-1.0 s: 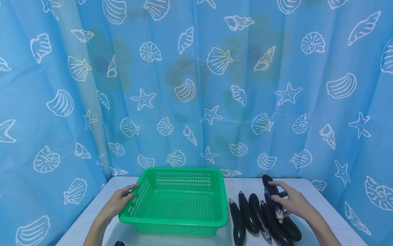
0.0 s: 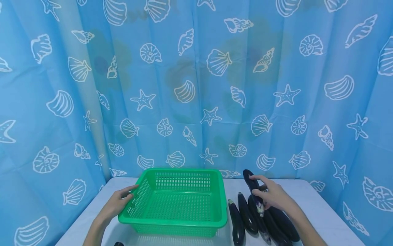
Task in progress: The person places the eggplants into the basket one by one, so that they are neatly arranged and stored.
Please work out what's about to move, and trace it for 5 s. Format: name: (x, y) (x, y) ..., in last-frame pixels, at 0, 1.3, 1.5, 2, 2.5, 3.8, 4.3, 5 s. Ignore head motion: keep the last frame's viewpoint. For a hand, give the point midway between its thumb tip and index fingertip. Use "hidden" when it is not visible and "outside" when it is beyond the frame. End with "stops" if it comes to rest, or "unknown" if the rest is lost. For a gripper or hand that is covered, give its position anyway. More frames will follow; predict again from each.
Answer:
small dark purple eggplant: (254, 189) (229, 185) (225, 185) (214, 187) (206, 190) (196, 198) (195, 202) (194, 205)
right hand: (252, 181) (228, 177) (223, 178) (212, 179) (204, 182) (194, 190) (194, 193) (193, 197)

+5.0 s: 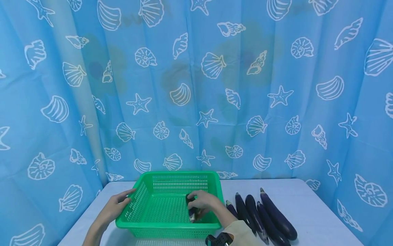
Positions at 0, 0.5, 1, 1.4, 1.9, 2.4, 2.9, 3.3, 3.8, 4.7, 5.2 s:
right hand: (190, 199) (191, 202) (192, 201) (192, 198) (193, 196) (197, 195) (202, 193) (206, 192) (215, 190) (230, 197) (236, 196)

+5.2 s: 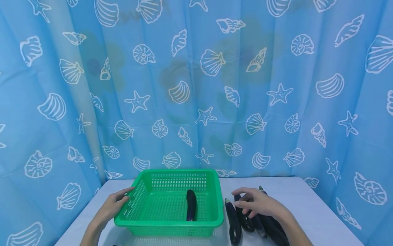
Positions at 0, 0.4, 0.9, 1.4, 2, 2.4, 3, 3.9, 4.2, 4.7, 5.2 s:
right hand: (235, 194) (239, 195) (248, 193) (256, 195) (263, 197) (265, 200) (267, 204) (268, 204) (268, 204) (268, 203) (268, 201)

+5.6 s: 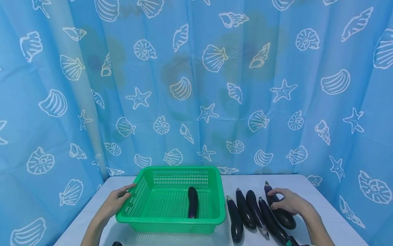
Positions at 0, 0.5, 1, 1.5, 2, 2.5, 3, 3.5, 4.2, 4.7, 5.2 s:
large dark purple eggplant: (278, 207) (275, 203) (273, 203) (268, 202) (260, 202) (254, 202) (248, 199) (240, 193) (226, 187) (215, 187) (208, 188)
right hand: (270, 198) (267, 193) (265, 193) (260, 193) (254, 194) (249, 193) (242, 190) (236, 184) (222, 179) (212, 178) (204, 179)

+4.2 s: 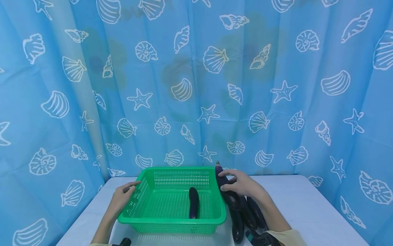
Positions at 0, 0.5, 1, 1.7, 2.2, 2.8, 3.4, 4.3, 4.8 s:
large dark purple eggplant: (227, 188) (216, 188) (209, 189) (198, 194) (194, 198) (192, 201) (191, 202) (190, 203) (173, 208)
right hand: (223, 179) (213, 178) (205, 180) (194, 185) (191, 188) (188, 190) (187, 190) (188, 192) (187, 196)

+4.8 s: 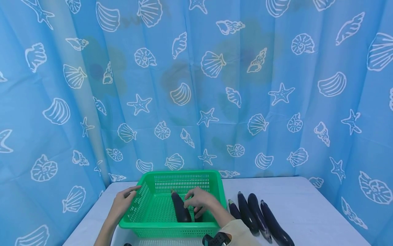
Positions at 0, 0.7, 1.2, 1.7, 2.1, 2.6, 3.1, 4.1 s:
right hand: (188, 199) (198, 186) (216, 181) (229, 182) (238, 187) (246, 191) (252, 193) (260, 199)

